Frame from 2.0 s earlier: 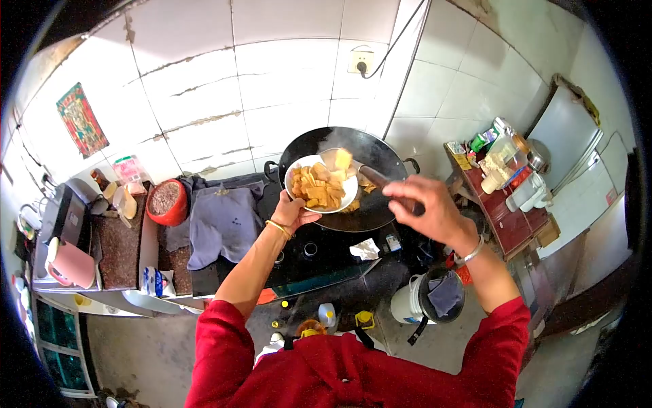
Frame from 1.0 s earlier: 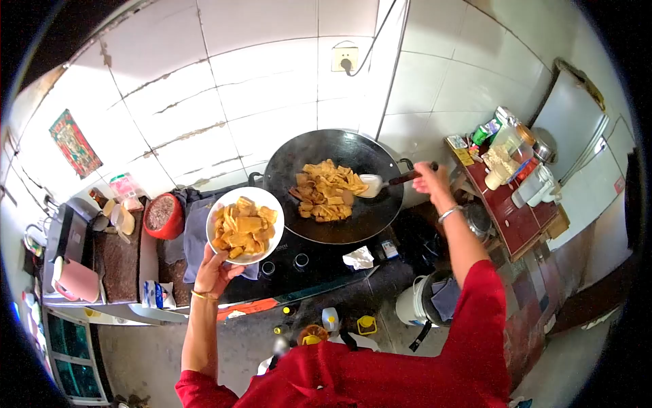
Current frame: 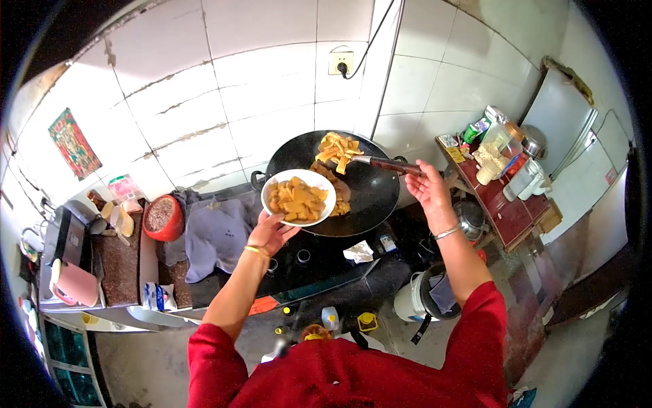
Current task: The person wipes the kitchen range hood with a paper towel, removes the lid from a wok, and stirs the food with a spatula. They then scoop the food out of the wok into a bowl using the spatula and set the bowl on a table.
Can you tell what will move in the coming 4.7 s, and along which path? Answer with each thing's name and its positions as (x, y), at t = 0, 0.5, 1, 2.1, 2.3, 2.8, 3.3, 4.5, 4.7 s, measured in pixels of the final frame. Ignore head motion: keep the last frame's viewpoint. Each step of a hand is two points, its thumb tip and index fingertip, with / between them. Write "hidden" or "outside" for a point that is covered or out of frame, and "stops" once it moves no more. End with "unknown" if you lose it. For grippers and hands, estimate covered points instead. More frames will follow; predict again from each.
white bowl: (298, 198) (318, 188) (287, 196) (270, 206) (286, 202) (322, 192) (317, 195) (257, 217) (272, 211)
metal spatula with wooden handle: (375, 161) (368, 175) (388, 187) (365, 181) (372, 169) (380, 178) (381, 170) (344, 175) (357, 171)
left hand: (283, 214)/(280, 201) (299, 204)/(297, 191) (268, 216)/(265, 200) (251, 228)/(248, 211) (269, 221)/(265, 205) (303, 210)/(300, 195) (297, 214)/(294, 198) (240, 242)/(236, 224) (253, 233)/(249, 216)
right hand: (423, 164)/(416, 165) (407, 211)/(406, 198) (416, 181)/(413, 180) (406, 180)/(401, 184) (421, 170)/(414, 172) (430, 192)/(424, 184) (422, 212)/(422, 199) (380, 173)/(377, 175) (397, 167)/(393, 172)

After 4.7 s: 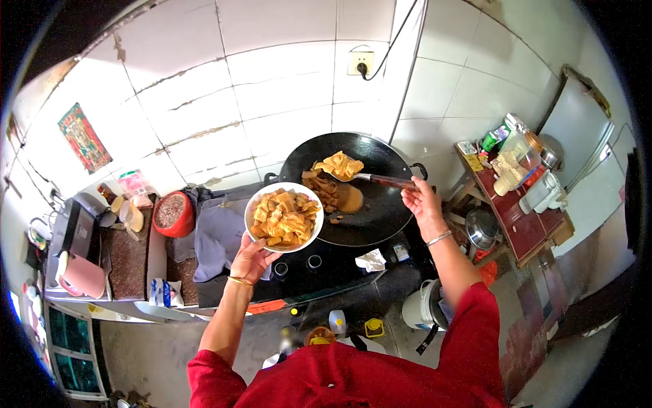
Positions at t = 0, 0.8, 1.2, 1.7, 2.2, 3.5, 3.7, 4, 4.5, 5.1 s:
white bowl: (284, 217) (340, 203) (327, 202) (291, 215) (259, 222) (344, 210) (342, 209) (336, 210) (295, 229) (271, 227)
metal spatula with wooden handle: (375, 178) (408, 187) (396, 185) (408, 209) (348, 193) (408, 201) (409, 198) (408, 199) (418, 196) (356, 188)
left hand: (264, 240)/(261, 221) (319, 217)/(315, 203) (307, 218)/(304, 204) (269, 237)/(265, 217) (240, 247)/(235, 228) (321, 230)/(315, 207) (317, 230)/(312, 207) (311, 231)/(307, 207) (273, 254)/(269, 231) (252, 254)/(245, 232)
right hand: (417, 177)/(412, 181) (458, 179)/(452, 176) (441, 209)/(438, 198) (440, 179)/(437, 188) (391, 192)/(384, 195) (458, 237)/(456, 224) (451, 253)/(452, 238) (451, 252)/(454, 236) (442, 180)/(440, 184) (392, 190)/(387, 191)

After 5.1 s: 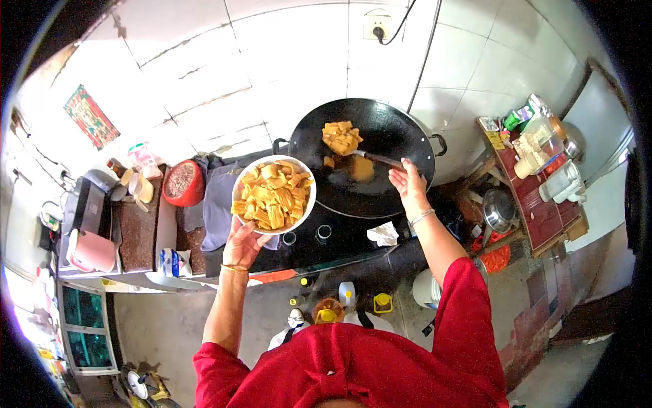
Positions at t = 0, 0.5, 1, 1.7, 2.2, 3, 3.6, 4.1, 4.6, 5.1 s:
white bowl: (274, 195) (311, 174) (349, 169) (349, 175) (350, 175) (290, 210) (286, 209) (283, 207) (287, 200) (327, 172)
metal spatula with wooden handle: (369, 156) (400, 145) (427, 156) (385, 171) (393, 169) (390, 132) (375, 148) (395, 165) (366, 144) (407, 135)
left hand: (253, 223)/(248, 200) (289, 196)/(285, 179) (324, 187)/(323, 170) (324, 194)/(322, 172) (324, 194)/(323, 173) (267, 239)/(261, 214) (263, 238)/(258, 214) (260, 236)/(257, 213) (264, 228)/(260, 205) (306, 195)/(302, 176)
right hand: (407, 160)/(402, 161) (460, 145)/(452, 149) (485, 177)/(478, 167) (423, 242)/(415, 227) (435, 247)/(427, 234) (413, 123)/(410, 125) (399, 163)/(395, 154) (432, 150)/(430, 154) (411, 150)/(407, 149) (486, 117)/(473, 121)

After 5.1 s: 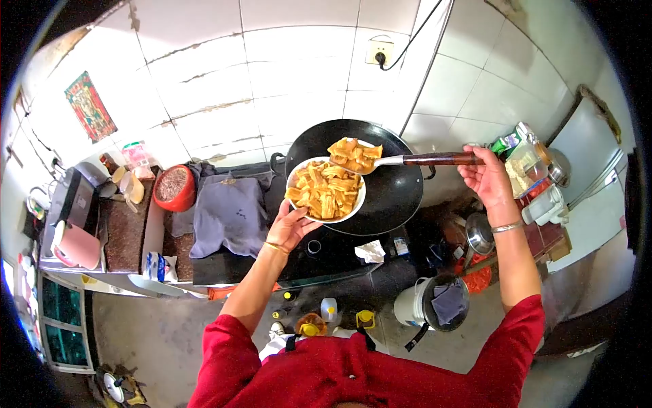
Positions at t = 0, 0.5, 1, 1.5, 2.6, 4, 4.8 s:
white bowl: (326, 190) (348, 194) (338, 188) (312, 193) (277, 199) (342, 188) (330, 192)
metal spatula with wooden handle: (405, 160) (435, 167) (444, 168) (431, 184) (369, 159) (434, 181) (442, 176)
left hand: (304, 210)/(301, 191) (324, 211)/(322, 192) (316, 207)/(312, 189) (289, 216)/(285, 195) (257, 225)/(251, 203) (323, 203)/(320, 188) (308, 209)/(306, 193)
right hand: (478, 147)/(466, 150) (493, 131)/(484, 139) (506, 155)/(496, 153) (468, 172)/(464, 173) (414, 163)/(408, 165) (494, 185)/(486, 176) (501, 201)/(495, 191)

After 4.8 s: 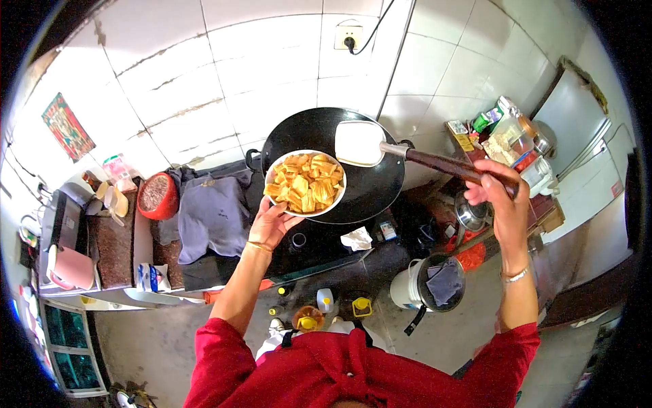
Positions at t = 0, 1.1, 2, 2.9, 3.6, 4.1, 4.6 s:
white bowl: (306, 184) (261, 200) (380, 219) (498, 261) (511, 217) (510, 210) (506, 210)
metal spatula with wooden handle: (416, 156) (329, 142) (481, 216) (546, 284) (550, 269) (549, 260) (515, 217)
left hand: (285, 203)/(281, 187) (242, 231)/(236, 209) (349, 244)/(338, 216) (476, 268)/(471, 248) (497, 226)/(492, 215) (495, 218)/(492, 210) (422, 284)/(421, 280)
right hand: (483, 177)/(476, 167) (372, 148)/(368, 150) (521, 284)/(528, 269) (566, 316)/(564, 308) (571, 291)/(566, 290) (571, 280)/(565, 279) (553, 236)/(546, 232)

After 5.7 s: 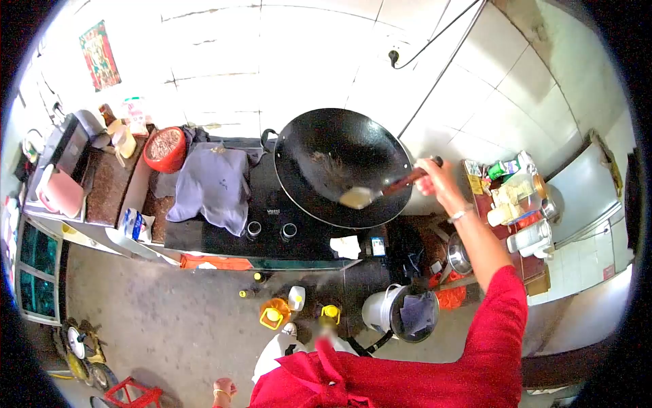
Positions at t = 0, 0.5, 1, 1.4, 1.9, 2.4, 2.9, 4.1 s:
metal spatula with wooden handle: (387, 190) (400, 179) (359, 136) (375, 161) (378, 177) (353, 147) (484, 206) (530, 288)
left hand: (233, 383)/(234, 387) (240, 379)/(241, 381) (242, 378)/(244, 380) (253, 379)/(254, 382) (242, 382)/(244, 384) (246, 379)/(246, 380) (238, 346)/(239, 346) (243, 331)/(245, 330)
right hand: (418, 161)/(418, 167) (425, 156)/(426, 163) (370, 146)/(368, 140) (393, 163)/(390, 158) (411, 169)/(410, 171) (388, 160)/(384, 158) (521, 233)/(515, 229) (522, 308)/(527, 301)

